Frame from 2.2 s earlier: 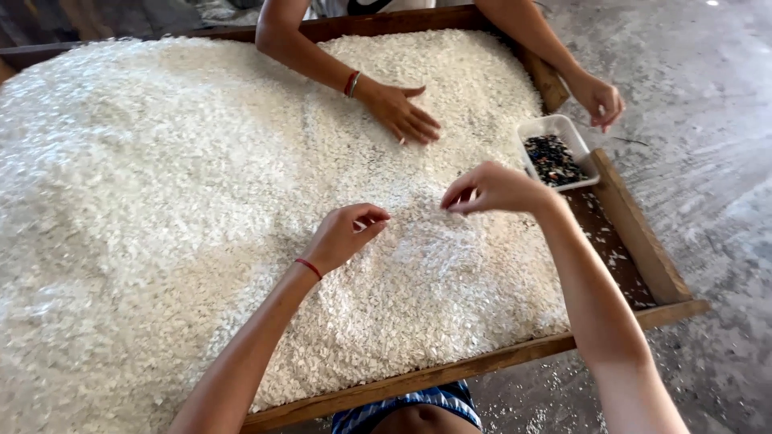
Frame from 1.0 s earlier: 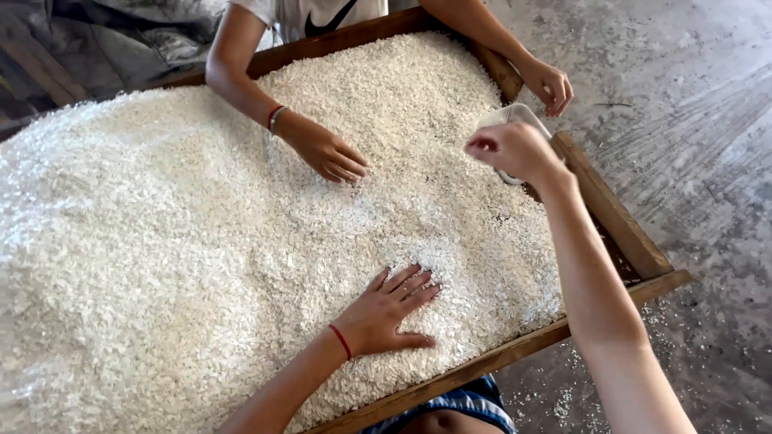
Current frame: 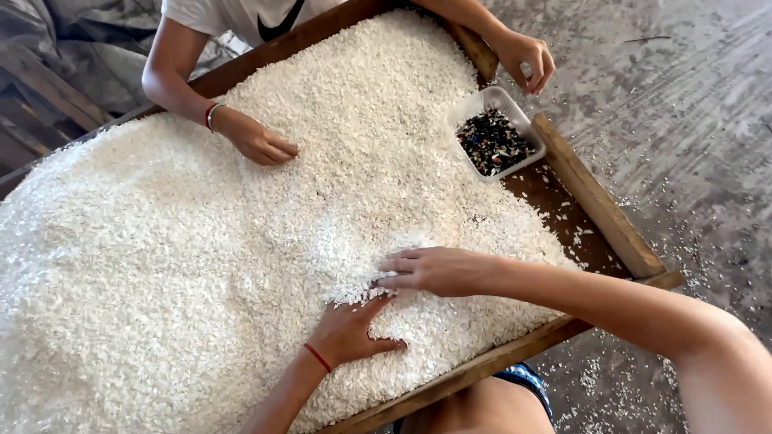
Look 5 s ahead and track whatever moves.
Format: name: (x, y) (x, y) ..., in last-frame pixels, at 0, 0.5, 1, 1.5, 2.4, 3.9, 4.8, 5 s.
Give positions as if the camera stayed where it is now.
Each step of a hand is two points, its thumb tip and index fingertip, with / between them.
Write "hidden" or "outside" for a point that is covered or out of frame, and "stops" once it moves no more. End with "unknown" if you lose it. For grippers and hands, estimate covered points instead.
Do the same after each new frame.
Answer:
small plastic flake: hidden hidden (319, 189) (317, 188) (423, 238) hidden hidden hidden
left hand: (403, 349)/(392, 301) (346, 246)/(351, 238) (322, 192)/(317, 185) (319, 192)/(316, 187) (427, 248)/(429, 237) (373, 251)/(371, 233) (376, 249)/(374, 242) (339, 234)/(333, 214)
right hand: (418, 278)/(377, 285) (428, 294)/(407, 277) (438, 287)/(416, 268) (438, 287)/(416, 269) (441, 236)/(435, 237) (453, 190)/(446, 190) (443, 332)/(419, 324) (433, 292)/(416, 295)

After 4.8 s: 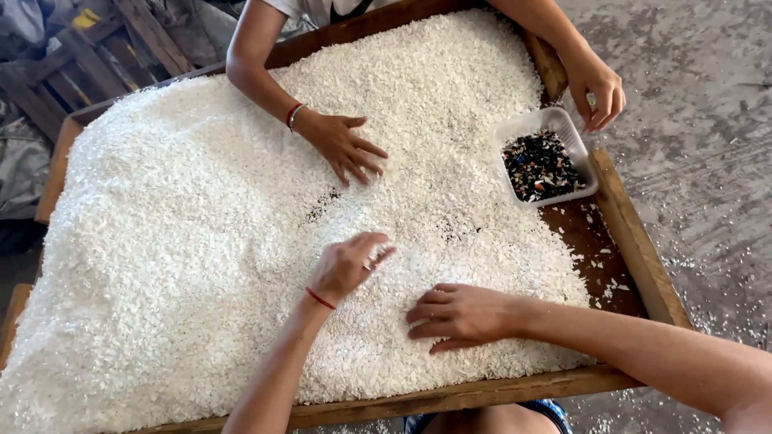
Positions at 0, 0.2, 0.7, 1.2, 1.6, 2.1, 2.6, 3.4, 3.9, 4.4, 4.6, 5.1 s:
handful of white plastic flakes: hidden hidden (479, 235) (496, 227) hidden hidden hidden hidden hidden hidden hidden hidden
left hand: (388, 252)/(388, 244) (355, 228)/(353, 207) (362, 235)/(372, 216) (375, 241)/(370, 212) (385, 258)/(390, 247) (414, 286)/(399, 265) (390, 264)/(403, 266) (396, 279)/(409, 276) (400, 281)/(414, 280) (398, 280)/(411, 279) (400, 282)/(414, 281) (407, 284)/(427, 271)
right hand: (430, 353)/(409, 338) (432, 310)/(415, 308) (475, 199)/(463, 231) (500, 180)/(479, 224) (445, 306)/(457, 300) (449, 305)/(459, 301) (447, 304)/(459, 300) (447, 303)/(460, 300) (448, 304)/(459, 299) (448, 300)/(454, 297) (442, 281)/(441, 281) (441, 294)/(435, 278)

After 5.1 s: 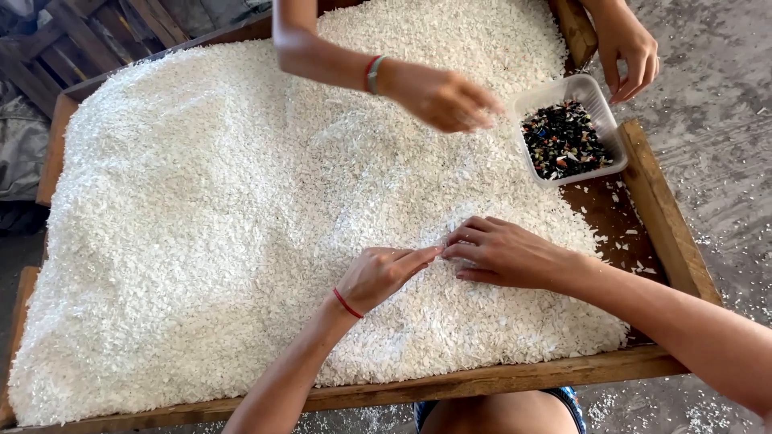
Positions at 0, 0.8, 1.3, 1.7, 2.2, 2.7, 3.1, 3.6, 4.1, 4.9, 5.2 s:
left hand: (422, 265)/(444, 253) (439, 282)/(436, 275) (434, 278)/(434, 277) (444, 288)/(440, 280) (451, 298)/(445, 293) (447, 295)/(446, 293) (446, 288)/(452, 285) (444, 289)/(451, 286) (443, 286)/(450, 286) (456, 311)/(450, 298) (446, 301)/(446, 297)
right hand: (458, 276)/(452, 259) (465, 268)/(462, 262) (452, 297)/(447, 273) (460, 283)/(458, 274) (478, 311)/(475, 293) (466, 301)/(477, 292) (463, 288)/(468, 283) (460, 279)/(463, 277) (461, 286)/(458, 283) (479, 306)/(476, 286) (483, 304)/(473, 291)

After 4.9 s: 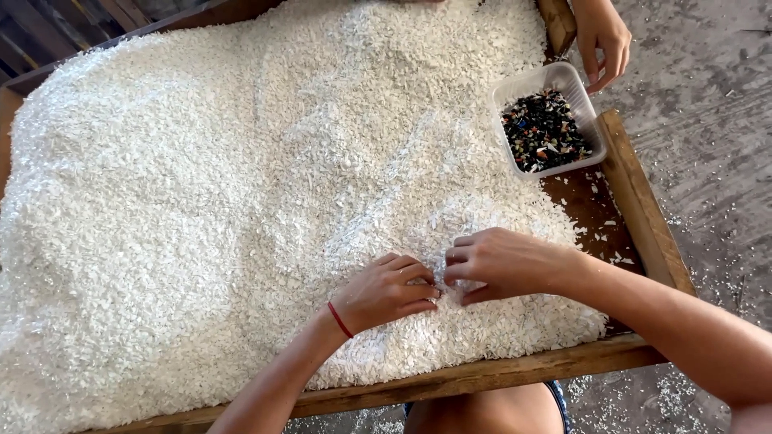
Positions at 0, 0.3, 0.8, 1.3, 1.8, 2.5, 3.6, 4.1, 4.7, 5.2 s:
left hand: (439, 309)/(432, 295) (429, 299)/(429, 294) (421, 279)/(417, 280) (419, 276)/(415, 277) (419, 276)/(417, 273) (424, 280)/(418, 247) stops
right hand: (461, 303)/(458, 283) (466, 301)/(455, 287) (455, 300)/(454, 287) (449, 253)/(441, 254) (440, 265)/(442, 261) (433, 209)/(434, 197) (429, 205)/(430, 196) (437, 185)/(439, 178) (432, 202)/(435, 191) (437, 195)/(446, 191)

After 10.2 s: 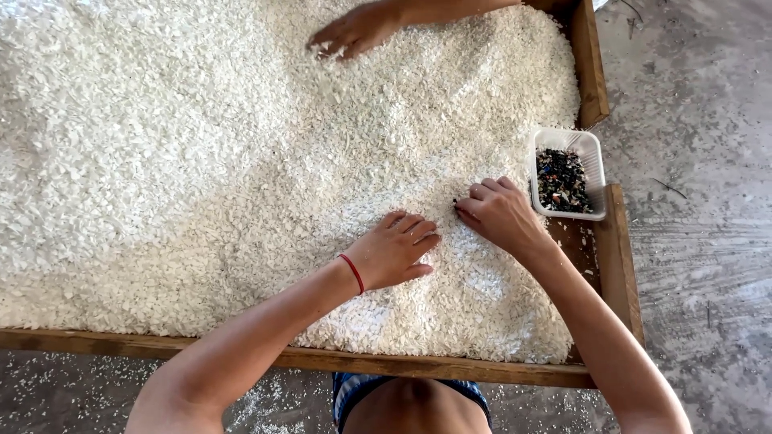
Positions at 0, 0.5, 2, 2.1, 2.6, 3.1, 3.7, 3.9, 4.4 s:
pinch of plastic flakes: hidden hidden hidden (465, 206) (570, 169) (578, 166) hidden hidden hidden
left hand: (431, 269)/(438, 239) (432, 268)/(437, 239) (433, 270)/(434, 241) (432, 270)/(434, 242) (432, 271)/(437, 237) (432, 271)/(439, 238) (432, 271)/(438, 237) (433, 272)/(428, 247) (425, 268)/(418, 250)
right hand: (458, 211)/(463, 209) (457, 211)/(463, 207) (455, 222)/(460, 214) (459, 217)/(464, 209) (574, 169)/(572, 169) (582, 173)/(576, 160) (573, 169)/(572, 160) (518, 176)/(515, 168) (421, 237)/(430, 206)

